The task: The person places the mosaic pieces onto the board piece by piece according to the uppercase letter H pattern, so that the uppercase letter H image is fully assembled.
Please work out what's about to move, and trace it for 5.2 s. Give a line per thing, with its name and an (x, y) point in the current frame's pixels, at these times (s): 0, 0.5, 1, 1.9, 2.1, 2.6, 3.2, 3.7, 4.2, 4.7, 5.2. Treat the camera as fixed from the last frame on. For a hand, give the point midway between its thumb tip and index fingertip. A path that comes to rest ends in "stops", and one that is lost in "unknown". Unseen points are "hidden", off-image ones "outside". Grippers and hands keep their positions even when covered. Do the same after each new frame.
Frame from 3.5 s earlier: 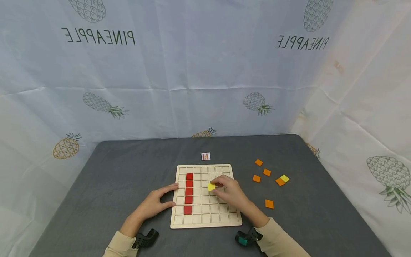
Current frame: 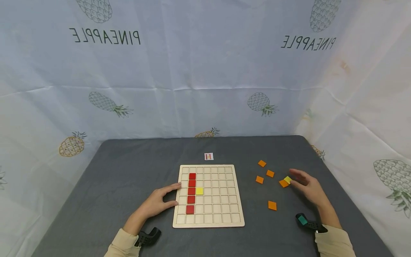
yellow square tile: (288, 179) (288, 180) (288, 181) (262, 178) (249, 180) (222, 188) (208, 191) stops
right hand: (292, 178) (290, 180) (289, 182) (263, 180) (250, 182) (221, 190) (206, 193) (206, 193) (207, 192) (225, 180) (259, 172)

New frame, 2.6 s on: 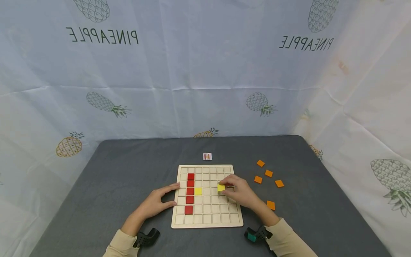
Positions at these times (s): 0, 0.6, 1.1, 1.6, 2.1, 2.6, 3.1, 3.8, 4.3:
yellow square tile: (221, 188) (207, 191) stops
right hand: (219, 190) (205, 193) (204, 193) (205, 192) (223, 180) (257, 172) (272, 172) stops

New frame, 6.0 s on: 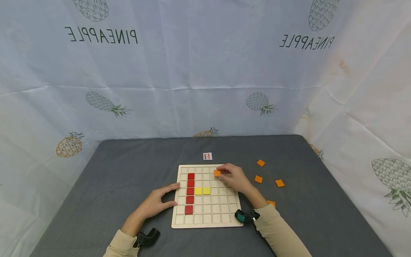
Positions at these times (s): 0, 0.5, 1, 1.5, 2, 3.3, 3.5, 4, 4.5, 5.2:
orange square tile: (259, 179) (259, 179) (259, 179) (259, 179) (259, 179) (258, 179) (258, 179) (258, 179) (252, 179) (221, 181)
right hand: (217, 174) (213, 176) (213, 176) (213, 176) (214, 176) (259, 179) (260, 180) (260, 182) (252, 181) (220, 183)

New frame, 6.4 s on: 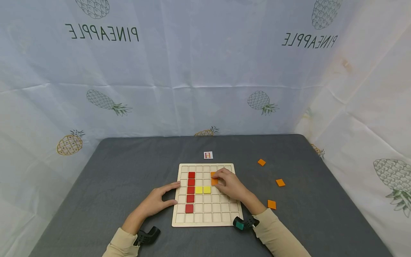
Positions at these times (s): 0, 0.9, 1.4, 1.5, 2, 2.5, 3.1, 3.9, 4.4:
orange square tile: (281, 183) (281, 183) (281, 183) (281, 183) (280, 183) (280, 182) (267, 180) (223, 189) (216, 190)
right hand: (214, 183) (254, 172) (281, 177) (282, 179) (281, 183) (281, 184) (267, 182) (222, 191) (214, 192)

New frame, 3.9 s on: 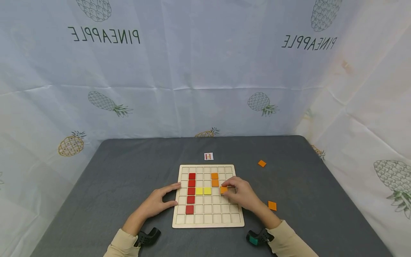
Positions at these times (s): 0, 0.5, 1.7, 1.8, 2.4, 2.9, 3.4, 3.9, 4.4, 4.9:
orange square tile: (223, 190) (216, 191) stops
orange square tile: (262, 163) (262, 163) (262, 163) (262, 163) (262, 163) (261, 163) (262, 164) (260, 164) (257, 165) (240, 178)
right hand: (222, 192) (214, 193) (233, 175) (239, 171) (264, 161) (264, 163) (263, 165) (263, 165) (260, 167) (241, 181)

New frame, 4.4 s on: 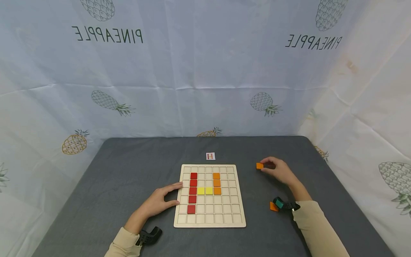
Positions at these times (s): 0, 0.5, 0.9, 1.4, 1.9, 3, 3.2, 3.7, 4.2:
orange square tile: (259, 166) (241, 179) (224, 195) (219, 198) stops
right hand: (262, 168) (243, 181) (224, 197) (219, 202) (218, 202) (270, 203) (275, 207) stops

